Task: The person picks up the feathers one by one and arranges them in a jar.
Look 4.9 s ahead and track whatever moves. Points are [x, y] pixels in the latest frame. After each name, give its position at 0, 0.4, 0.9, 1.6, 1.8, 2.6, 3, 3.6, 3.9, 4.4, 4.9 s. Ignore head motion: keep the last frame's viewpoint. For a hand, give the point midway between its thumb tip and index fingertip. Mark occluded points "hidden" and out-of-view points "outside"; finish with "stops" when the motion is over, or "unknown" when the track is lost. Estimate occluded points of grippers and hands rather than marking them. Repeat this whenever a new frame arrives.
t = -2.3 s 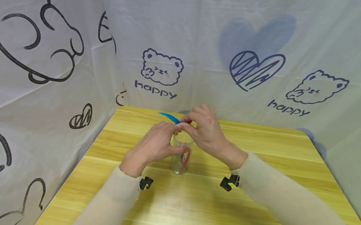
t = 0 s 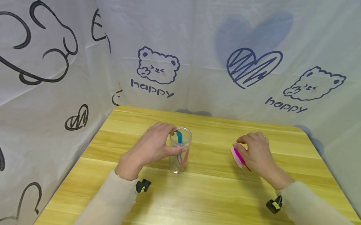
magenta feather: [240, 157] [239, 155] [240, 156] [251, 151] [251, 150] [249, 150] [250, 149] [249, 148] [248, 144] [240, 139] [233, 136]
right hand: [231, 143] [240, 157] [243, 161] [253, 149] [251, 149] [248, 151] [252, 152] [249, 148] [247, 143] [240, 140] [233, 137]

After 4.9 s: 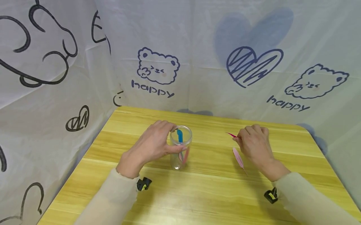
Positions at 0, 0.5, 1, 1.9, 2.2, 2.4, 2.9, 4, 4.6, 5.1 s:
magenta feather: [234, 136] [227, 132] [210, 125] [173, 119] [173, 121] [173, 124] [181, 160] stops
right hand: [233, 136] [227, 133] [211, 128] [176, 123] [175, 127] [175, 129] [176, 130] [216, 131] [241, 163] [246, 164]

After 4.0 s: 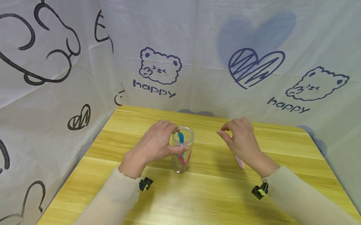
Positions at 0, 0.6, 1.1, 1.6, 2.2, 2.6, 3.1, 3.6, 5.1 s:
light pink feather: [240, 162] [239, 159] [242, 157] [246, 155] [245, 154] [243, 154] [245, 153] [245, 154] [236, 139]
right hand: [217, 131] [241, 164] [246, 164] [250, 154] [244, 155] [244, 155] [244, 155] [244, 153] [234, 139]

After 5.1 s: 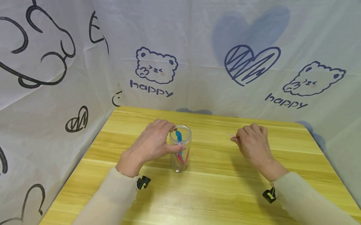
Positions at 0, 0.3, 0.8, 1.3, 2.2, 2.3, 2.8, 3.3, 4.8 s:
light pink feather: [234, 136] [230, 136] [225, 131] [213, 126] [189, 112] [186, 111] [174, 118] [176, 128] hidden
left hand: [179, 138] [177, 138] [178, 138] [179, 138] [179, 138] [180, 138] [183, 135] [180, 138] [174, 148]
right hand: [232, 137] [227, 136] [223, 132] [211, 127] [190, 119] [187, 118] [176, 123] [176, 129] [218, 136]

